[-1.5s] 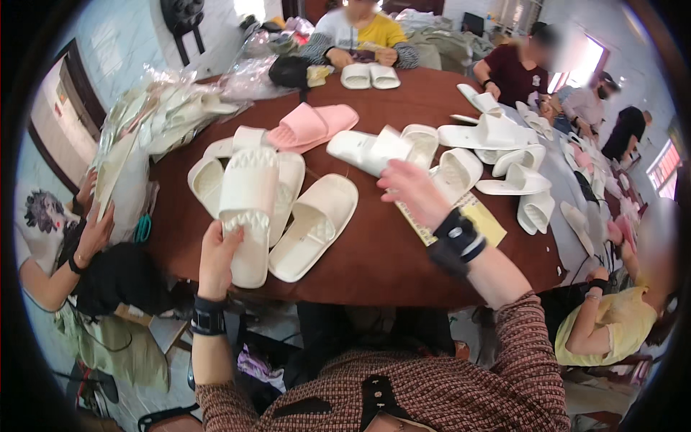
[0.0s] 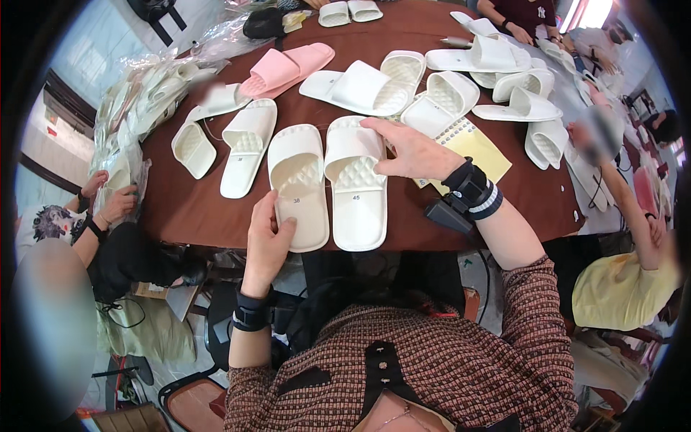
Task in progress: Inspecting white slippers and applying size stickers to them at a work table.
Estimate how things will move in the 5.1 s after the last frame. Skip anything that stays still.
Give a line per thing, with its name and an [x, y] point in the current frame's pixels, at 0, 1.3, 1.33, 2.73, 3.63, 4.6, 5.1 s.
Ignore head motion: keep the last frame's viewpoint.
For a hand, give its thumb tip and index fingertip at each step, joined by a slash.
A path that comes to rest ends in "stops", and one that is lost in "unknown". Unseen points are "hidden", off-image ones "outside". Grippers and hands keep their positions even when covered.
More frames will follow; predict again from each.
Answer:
left hand: [291, 219]/[279, 189] [350, 240]/[346, 216] stops
right hand: [379, 165]/[366, 122] [366, 192]/[352, 179] [366, 192]/[352, 179] [365, 187]/[353, 181] [369, 189]/[357, 179] stops

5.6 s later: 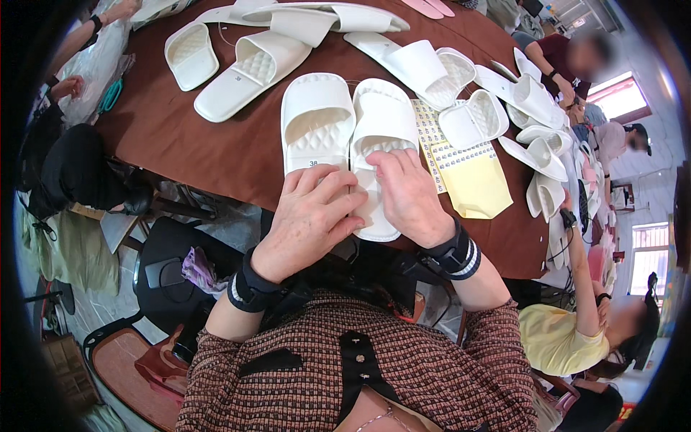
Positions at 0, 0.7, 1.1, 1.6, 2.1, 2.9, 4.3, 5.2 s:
white slipper, size 38 sticker: [317, 143] [317, 143] [317, 144] [320, 140] [316, 124] [316, 124] [316, 124] [314, 145]
right hand: [385, 182]/[374, 159] [387, 175]/[381, 158] [385, 179]/[374, 162] [397, 182]/[395, 166] [389, 189]/[392, 175] stops

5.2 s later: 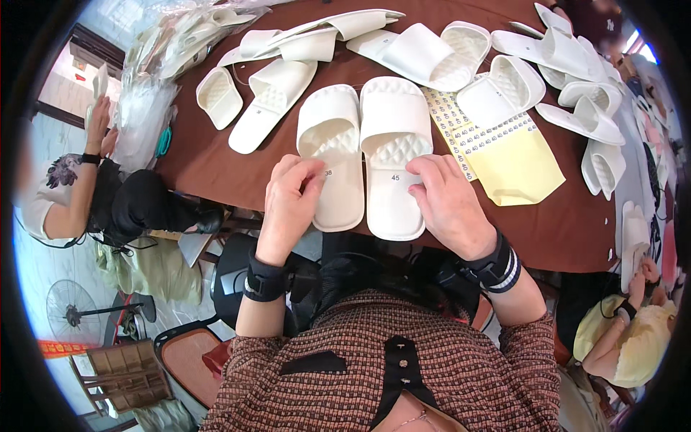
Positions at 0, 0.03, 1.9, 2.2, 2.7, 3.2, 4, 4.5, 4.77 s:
left hand: [317, 177]/[318, 167] [318, 177]/[320, 167] [317, 178]/[317, 171] [318, 175]/[318, 170] [318, 170]/[316, 167] [315, 170]/[314, 166] [386, 175]/[384, 171] stops

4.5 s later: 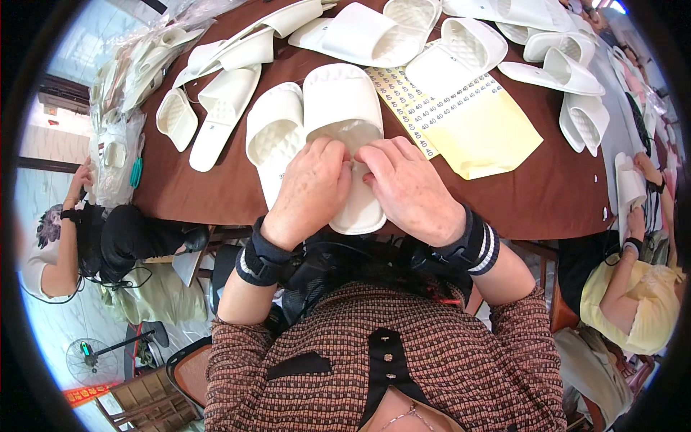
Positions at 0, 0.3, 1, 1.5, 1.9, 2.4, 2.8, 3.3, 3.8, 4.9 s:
white slipper, size 45 sticker: [347, 143] [347, 142] [349, 144] [349, 144] [348, 144] [348, 144] [350, 143] [343, 143] [342, 148] [338, 98]
white slipper, size 38 sticker: [274, 145] [274, 145] [274, 145] [274, 145] [274, 145] [274, 145] [274, 145] [274, 145] [274, 145] [296, 167]
left hand: [341, 164]/[339, 159] [342, 164]/[339, 158] [338, 168]/[335, 163] [333, 175]/[330, 170] [351, 175]/[348, 170] [349, 175]/[347, 167] [353, 176]/[344, 163] [358, 179]/[346, 165] [282, 179]/[282, 171] [249, 159]/[251, 159]
right hand: [372, 179]/[363, 155] [372, 178]/[364, 154] [370, 177]/[364, 155] [372, 177]/[365, 155] [378, 174]/[371, 150] [378, 174]/[371, 148] [382, 174]/[373, 147] [385, 171]/[374, 152] [392, 170]/[380, 150] [310, 170]/[311, 129]

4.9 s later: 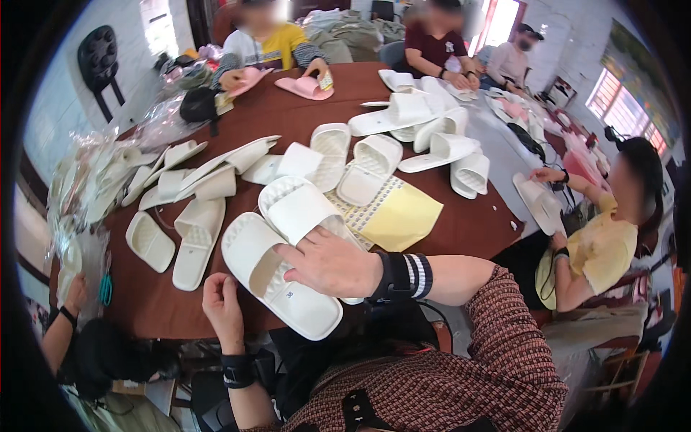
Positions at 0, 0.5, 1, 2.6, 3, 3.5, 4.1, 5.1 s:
white slipper, size 45 sticker: [306, 219] [455, 99] [445, 128] [449, 148] stops
white slipper, size 38 sticker: [279, 275] [418, 115] [415, 135] stops
white slipper, size 38 sticker: [199, 238] [199, 238] [199, 238] [114, 160] [244, 213] [320, 239] [324, 251] [317, 258]
white slipper, size 40 sticker: [171, 188] [171, 188] [171, 188] [158, 197] [272, 266] [272, 248] [275, 255] [266, 247]
left hand: [227, 278]/[229, 279] [235, 278]/[235, 278] [240, 278]/[238, 277] [121, 223]/[109, 207] [238, 295]/[212, 261] [336, 298]/[301, 269] [328, 307]/[313, 283] [289, 300]/[286, 292]
right hand: [290, 276]/[284, 246] [429, 123]/[428, 104] [438, 141]/[437, 123] [401, 205]/[396, 190] [392, 213]/[382, 196] [355, 235]/[347, 191] [343, 241]/[334, 200] [321, 232]/[312, 224]

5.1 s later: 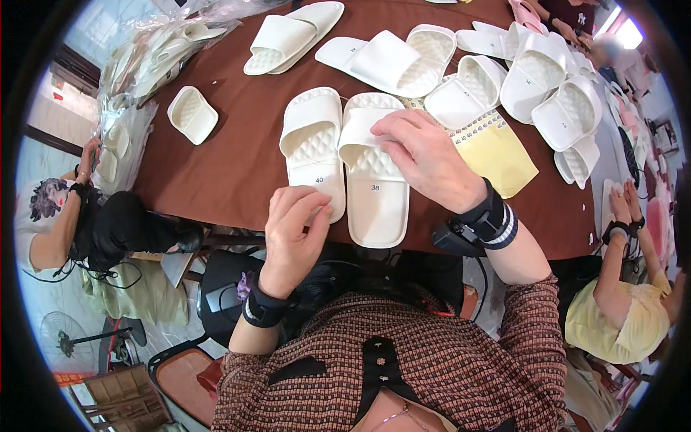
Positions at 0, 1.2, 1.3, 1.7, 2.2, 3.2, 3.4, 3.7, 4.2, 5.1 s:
left hand: [324, 209]/[322, 199] [358, 188]/[358, 184] stops

